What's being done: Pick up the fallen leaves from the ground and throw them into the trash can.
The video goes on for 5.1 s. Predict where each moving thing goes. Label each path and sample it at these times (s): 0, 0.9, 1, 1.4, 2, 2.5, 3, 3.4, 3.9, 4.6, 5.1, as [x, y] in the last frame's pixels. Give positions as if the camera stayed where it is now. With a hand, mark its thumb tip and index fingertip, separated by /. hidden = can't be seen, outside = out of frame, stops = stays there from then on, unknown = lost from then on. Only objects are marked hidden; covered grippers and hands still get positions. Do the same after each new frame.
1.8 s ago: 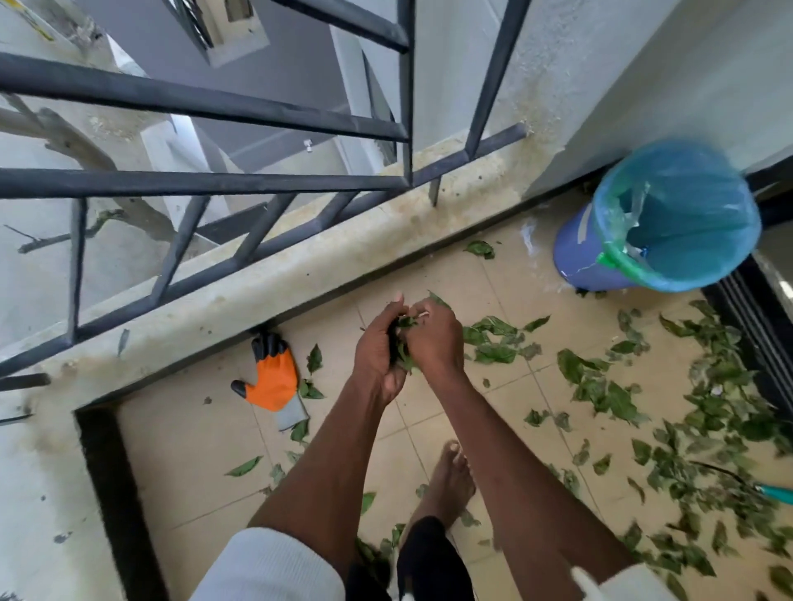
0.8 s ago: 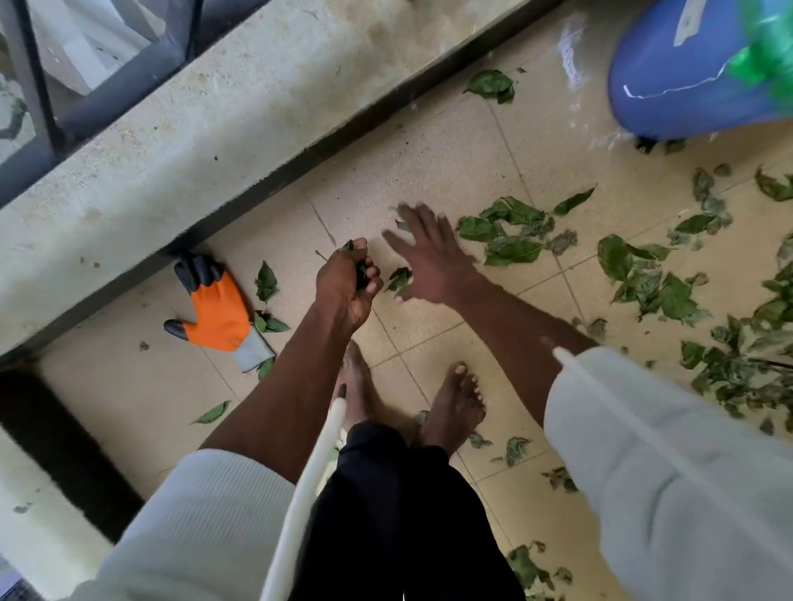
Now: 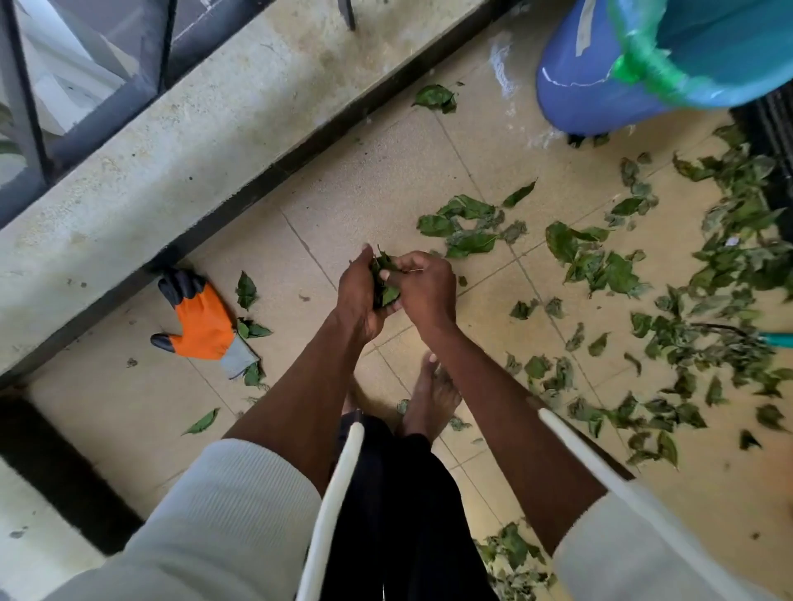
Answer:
bunch of green leaves: [383, 280] [402, 264] [401, 265] [397, 260] [418, 268] [411, 284] [408, 282] [407, 292] [391, 284] [373, 296] [362, 303]
left hand: [367, 247]/[402, 263] [410, 253]/[414, 246] [409, 253]/[411, 248] [406, 247]/[408, 242] [408, 216]/[437, 246] [421, 270]/[416, 258] [410, 273]/[415, 260] [416, 279]/[411, 261] [401, 269]/[397, 255] [381, 280]/[377, 266] [370, 286]/[366, 272]
right hand: [384, 275]/[388, 271] [454, 258]/[502, 182] [444, 265]/[471, 191] [471, 270]/[465, 260] [430, 273]/[425, 262] [431, 283]/[423, 290] [419, 268]/[426, 263] [420, 279]/[421, 273] [471, 271]/[482, 233] [426, 270]/[432, 239] [421, 289]/[411, 249]

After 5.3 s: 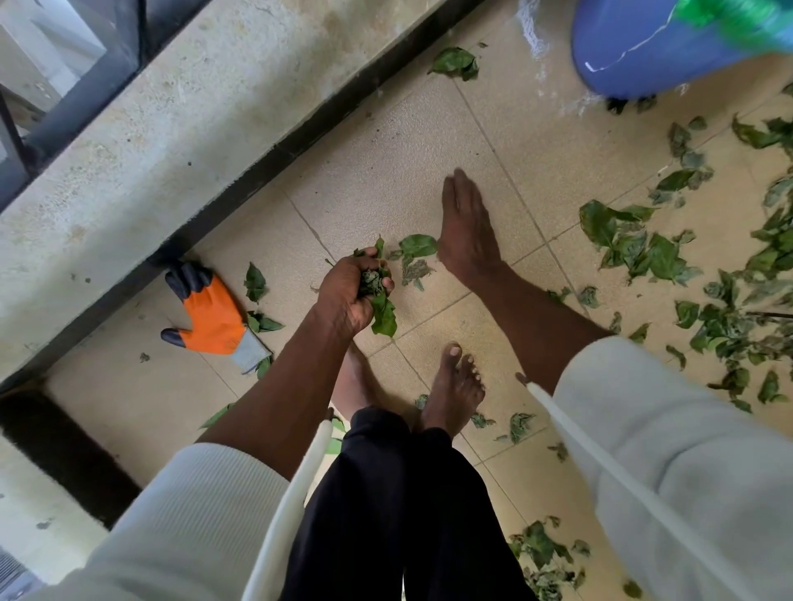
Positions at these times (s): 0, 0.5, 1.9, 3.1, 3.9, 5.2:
bunch of green leaves: [374, 291] [366, 303] [331, 332] [350, 341] [356, 302] [510, 171]
left hand: [382, 270]/[377, 255] [371, 285]/[366, 271] [335, 312]/[326, 301] [354, 322]/[348, 309] [361, 282]/[354, 269] [519, 153]/[510, 128]
right hand: [443, 235]/[455, 180] [431, 294]/[454, 246] [422, 293]/[412, 289] [414, 329]/[409, 331] [434, 255]/[428, 254] [562, 251]/[580, 237]

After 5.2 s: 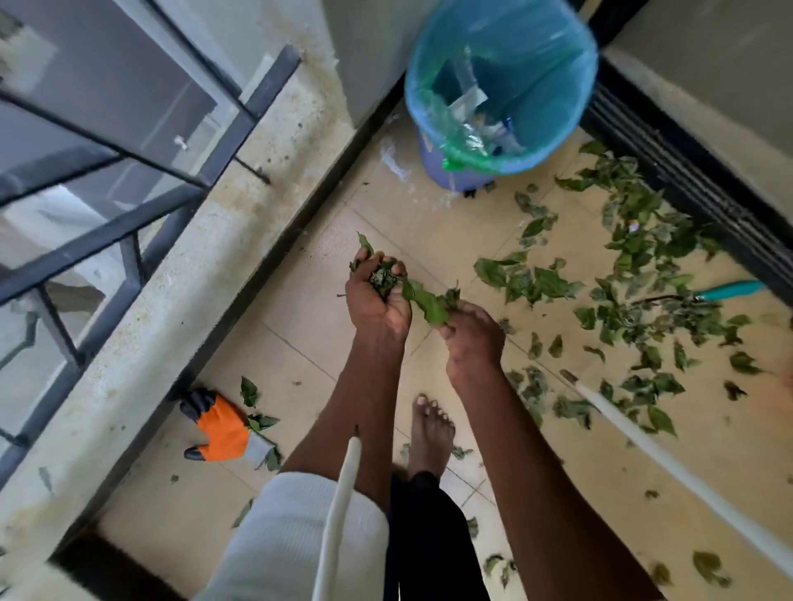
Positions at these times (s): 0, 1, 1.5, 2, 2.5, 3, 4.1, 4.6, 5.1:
bunch of green leaves: [384, 279] [501, 228] [506, 255] [481, 313] [493, 283] [489, 283] [475, 257] [477, 257] [464, 251]
left hand: [386, 267]/[374, 255] [532, 218]/[544, 193] [526, 244]/[538, 230] [484, 313]/[491, 314] [498, 282]/[506, 286] [498, 287]/[507, 285] [485, 253]/[488, 246] [496, 249]/[503, 254] [481, 251]/[482, 250]
right hand: [439, 316]/[446, 304] [519, 229]/[529, 208] [528, 265]/[548, 254] [486, 348]/[488, 333] [480, 344]/[496, 323] [506, 291]/[512, 294] [516, 299]/[512, 292] [491, 262]/[494, 257] [480, 267]/[496, 245]

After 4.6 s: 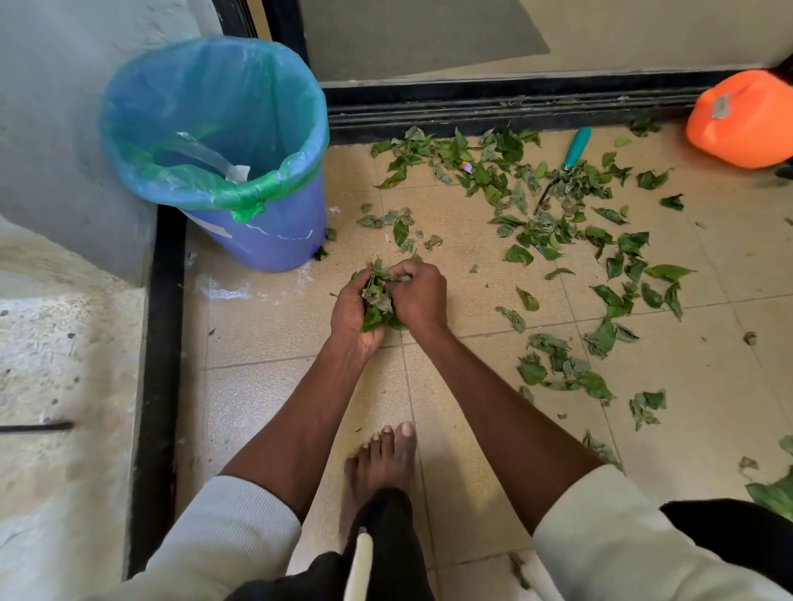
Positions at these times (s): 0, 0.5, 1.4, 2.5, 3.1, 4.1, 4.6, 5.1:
bunch of green leaves: [377, 297] [362, 304] [362, 306] [364, 303] [368, 305] [253, 161] stops
left hand: [379, 268]/[390, 266] [371, 284]/[370, 281] [368, 288]/[360, 285] [370, 287]/[364, 284] [376, 289]/[365, 284] outside/[181, 4] [382, 221]/[389, 214] [364, 248]/[371, 245]
right hand: [388, 284]/[387, 277] [382, 295]/[376, 265] [426, 307]/[408, 303] [431, 315]/[410, 300] [427, 309]/[417, 304] [269, 71]/[254, 53] [427, 233]/[418, 223] [434, 251]/[422, 248]

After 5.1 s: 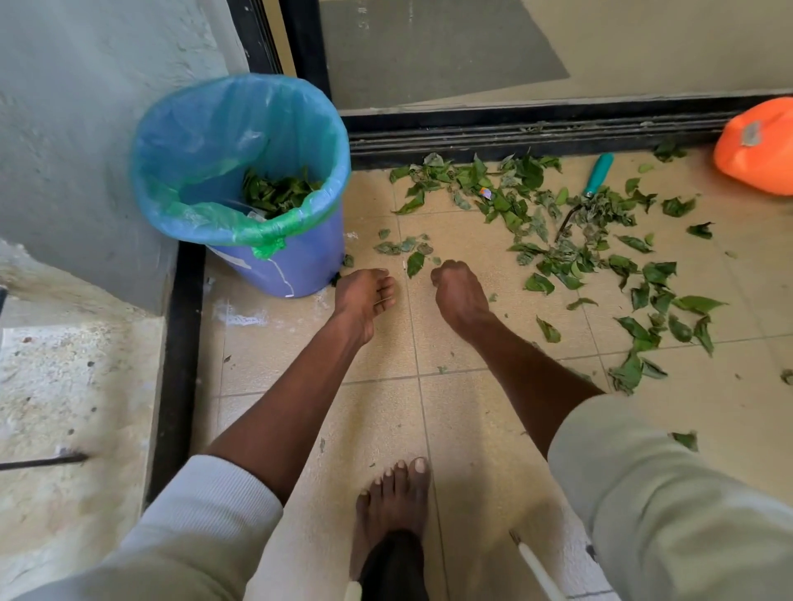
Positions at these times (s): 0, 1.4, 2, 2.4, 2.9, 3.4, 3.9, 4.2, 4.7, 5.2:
small handful of leaf scraps: [413, 254] [344, 276] [375, 285] [395, 291] [426, 322] [387, 328] [412, 335] [403, 331] [418, 327] [434, 327]
left hand: [382, 278]/[390, 275] [324, 309]/[330, 303] [341, 298]/[346, 294] [343, 306]/[351, 299] [370, 311]/[375, 304] [376, 299]/[396, 304] [410, 316]/[420, 312] [401, 317]/[409, 309] [416, 311]/[428, 307] [431, 310]/[443, 307]
right hand: [454, 280]/[441, 276] [346, 284]/[349, 279] [380, 276]/[381, 250] [408, 304]/[391, 291] [438, 327]/[426, 310] [398, 330]/[381, 310] [421, 321]/[412, 322] [463, 322]/[461, 298] [497, 314]/[491, 302] [491, 329]/[478, 317]

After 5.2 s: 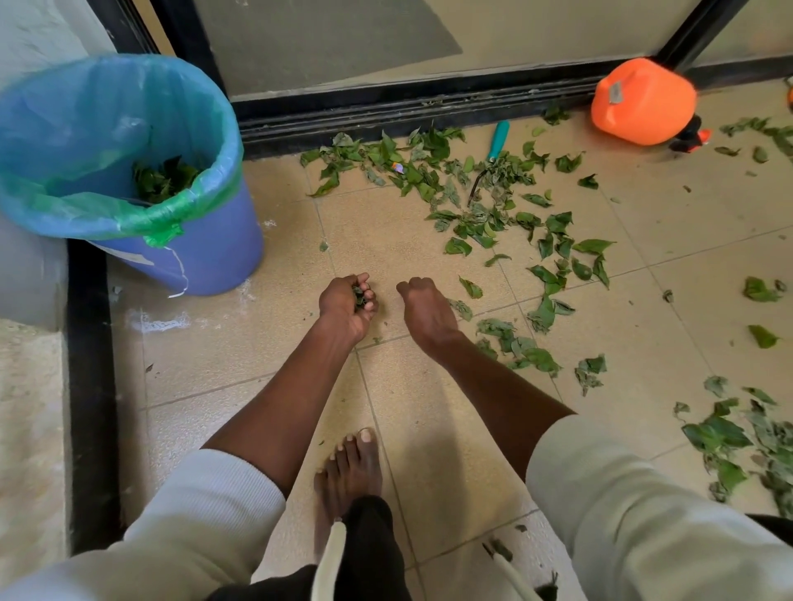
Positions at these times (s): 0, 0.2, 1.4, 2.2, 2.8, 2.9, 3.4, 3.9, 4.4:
small handful of leaf scraps: [359, 296] [367, 297] [413, 318] [395, 305] [334, 293] [316, 292] [302, 301] [437, 311] [504, 340]
left hand: [360, 284]/[371, 279] [369, 285]/[381, 281] [416, 311]/[432, 302] [397, 298]/[404, 289] [336, 287]/[338, 277] [318, 285]/[321, 275] [293, 286]/[307, 283] [445, 296]/[450, 292] [510, 333]/[523, 329]
right hand: [419, 294]/[406, 285] [469, 281]/[459, 274] [424, 315]/[417, 312] [458, 289]/[447, 285] [390, 276]/[377, 266] [358, 260]/[351, 255] [354, 281]/[343, 280] [451, 310]/[439, 304] [598, 373]/[600, 362]

